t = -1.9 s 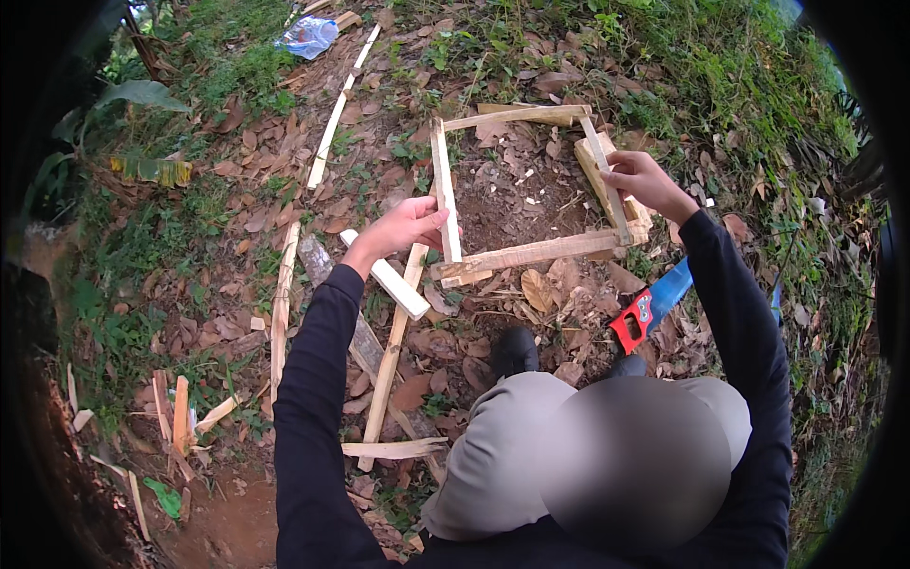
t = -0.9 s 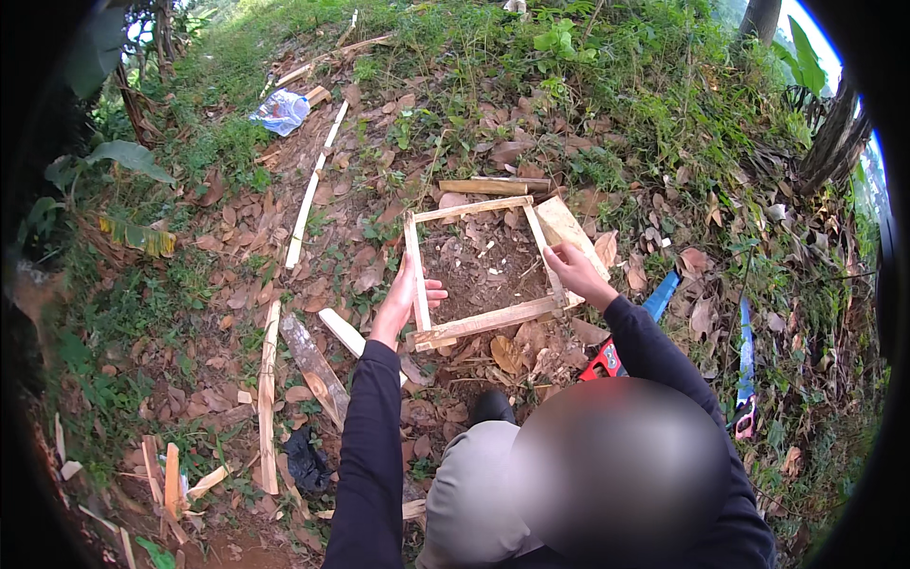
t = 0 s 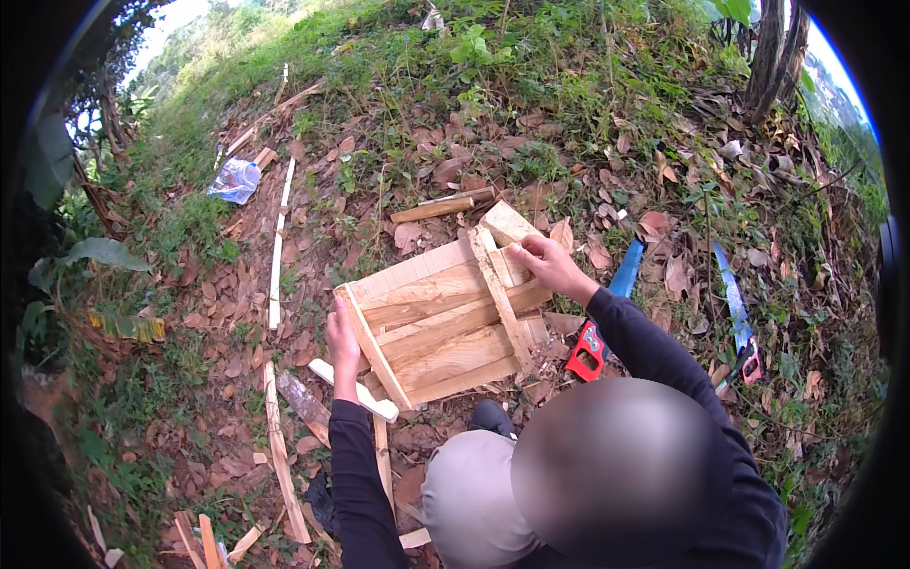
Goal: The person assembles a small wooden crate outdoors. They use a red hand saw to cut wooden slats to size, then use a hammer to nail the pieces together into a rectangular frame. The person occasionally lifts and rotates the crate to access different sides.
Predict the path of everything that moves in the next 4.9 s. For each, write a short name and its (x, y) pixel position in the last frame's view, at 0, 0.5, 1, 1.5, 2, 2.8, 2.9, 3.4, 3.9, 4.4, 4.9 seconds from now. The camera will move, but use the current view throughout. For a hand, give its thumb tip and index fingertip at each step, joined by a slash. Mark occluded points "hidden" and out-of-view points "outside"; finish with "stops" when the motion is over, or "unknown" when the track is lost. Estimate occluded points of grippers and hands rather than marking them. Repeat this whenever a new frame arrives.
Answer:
partly built wooden slat crate: (444, 321) (458, 330) (455, 295) (445, 289) (450, 319) (458, 342) (459, 342) (459, 342) (447, 317) (452, 333) (453, 298)
left hand: (335, 301)/(354, 313) (367, 291)/(375, 312) (371, 248)/(382, 269) (363, 252)/(369, 273) (401, 375)/(380, 367) (408, 394)/(402, 382) (408, 393)/(402, 382) (409, 396)/(404, 385) (405, 371)/(385, 363) (369, 326)/(360, 321) (381, 271)/(357, 276)
right hand: (512, 249)/(517, 254) (523, 254)/(528, 272) (522, 228)/(527, 239) (508, 221)/(514, 228) (551, 315)/(539, 298) (498, 273)/(498, 271) (500, 274)/(501, 273) (501, 285)/(502, 269) (534, 310)/(524, 294) (510, 257)/(515, 253) (509, 237)/(519, 242)

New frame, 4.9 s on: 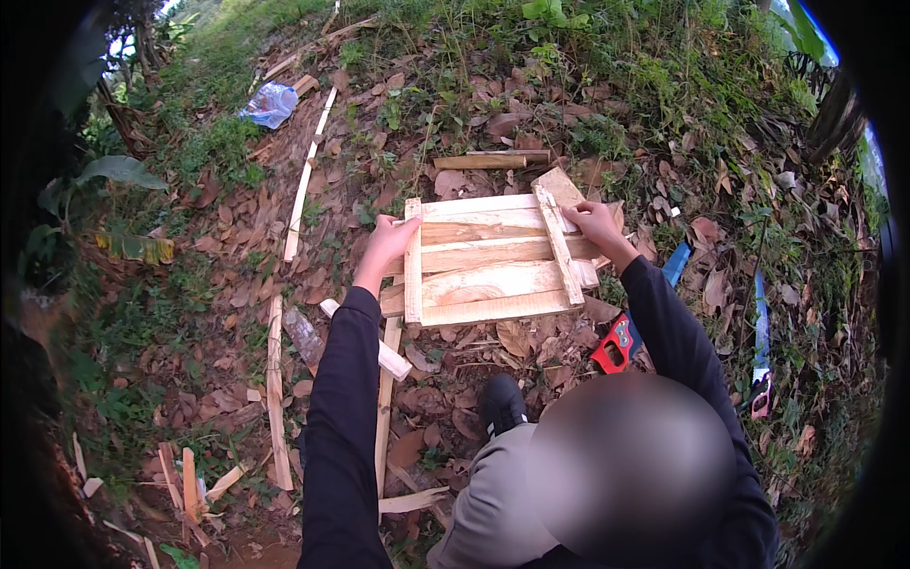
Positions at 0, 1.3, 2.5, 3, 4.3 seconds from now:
partly built wooden slat crate: (491, 259) (497, 250) (478, 233) (493, 234) (488, 249)
red-handled hand saw: (628, 327) (640, 319) (748, 276) (622, 280) (617, 291)
left hand: (419, 216)/(390, 218) (489, 302)/(509, 251) (515, 273)/(499, 222) (522, 261)/(495, 231) (514, 188)/(499, 192)
right hand: (563, 207)/(570, 215) (596, 373)/(609, 365) (731, 349)/(726, 357) (608, 354)/(610, 370) (607, 370)/(608, 390)

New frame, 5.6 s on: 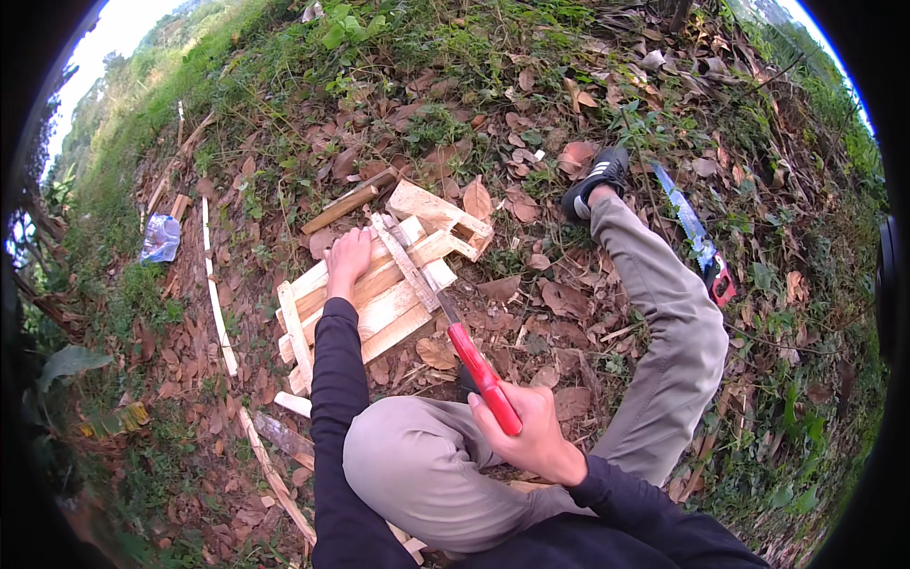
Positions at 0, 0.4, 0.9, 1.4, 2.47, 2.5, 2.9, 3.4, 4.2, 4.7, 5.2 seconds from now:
red-handled hand saw: (454, 319) (461, 319) (496, 313) (460, 310) (452, 303) (457, 304) (455, 313) (486, 335) (489, 342) (462, 304) (448, 283)
right hand: (476, 403)/(485, 406) (493, 399)/(503, 408) (525, 396)/(537, 408) (492, 385)/(506, 399) (492, 376)/(504, 385) (490, 374)/(503, 384) (486, 385)/(504, 400) (519, 409)/(532, 423) (518, 414)/(529, 425) (492, 378)/(507, 389) (482, 349)/(497, 362)

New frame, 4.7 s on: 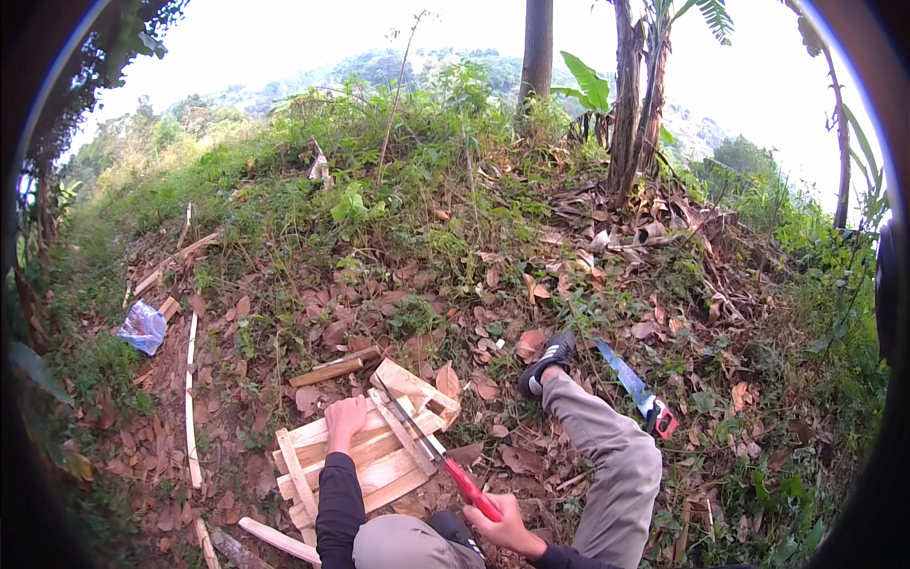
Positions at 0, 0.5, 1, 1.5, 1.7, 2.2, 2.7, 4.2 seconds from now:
red-handled hand saw: (442, 458) (431, 443) (446, 456) (449, 465) (440, 452) (443, 465) (450, 460) (422, 430)
right hand: (466, 512)/(478, 521) (458, 492)/(470, 502) (474, 504)/(484, 514) (476, 516)/(490, 525) (468, 497)/(480, 507) (466, 519)/(483, 531) (472, 510)/(490, 523) (439, 476)/(456, 485)

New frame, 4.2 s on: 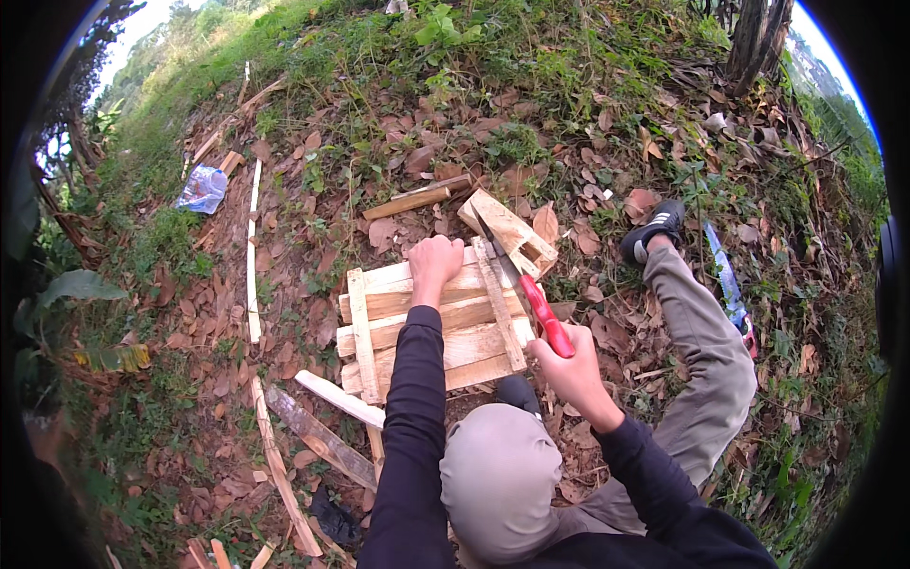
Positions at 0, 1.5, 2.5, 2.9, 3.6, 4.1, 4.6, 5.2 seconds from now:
partly built wooden slat crate: (434, 321) (428, 321) (429, 332) (415, 285) (416, 298) (414, 312) (415, 313) (391, 284)
red-handled hand saw: (523, 279) (516, 277) (512, 272) (489, 293) (487, 285) (538, 287) (504, 316) (492, 297)
left hand: (456, 239)/(444, 252) (465, 239)/(455, 251) (446, 239)/(435, 252) (418, 234)/(418, 247) (435, 296)/(416, 277) (448, 310)/(432, 301) (446, 307)/(431, 294) (423, 291)/(411, 274)
right hand: (535, 342)/(552, 357) (525, 337)/(540, 354) (523, 335)/(541, 347) (505, 363)/(526, 371) (495, 340)/(507, 357) (541, 356)/(551, 367) (522, 383)/(538, 392) (513, 367)/(527, 375)

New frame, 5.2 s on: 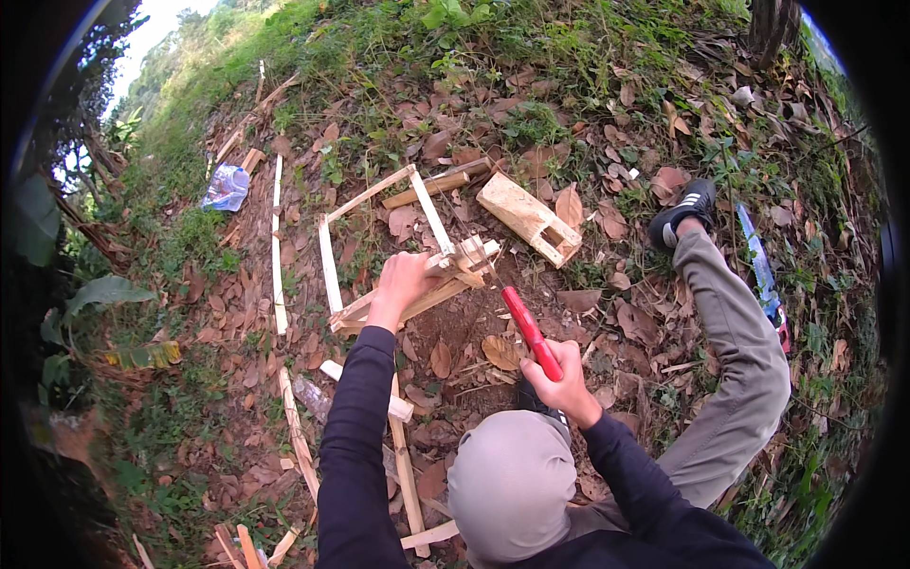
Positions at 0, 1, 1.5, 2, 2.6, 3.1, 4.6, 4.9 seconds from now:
red-handled hand saw: (505, 287) (477, 272) (466, 263) (481, 278) (504, 306) (495, 286) (480, 278) (478, 270)
right hand: (526, 361)/(541, 369) (489, 339)/(504, 349) (475, 311)/(496, 328) (504, 344)/(522, 352) (524, 371)/(541, 380) (520, 349)/(536, 358) (495, 342)/(511, 349) (495, 332)/(511, 340)

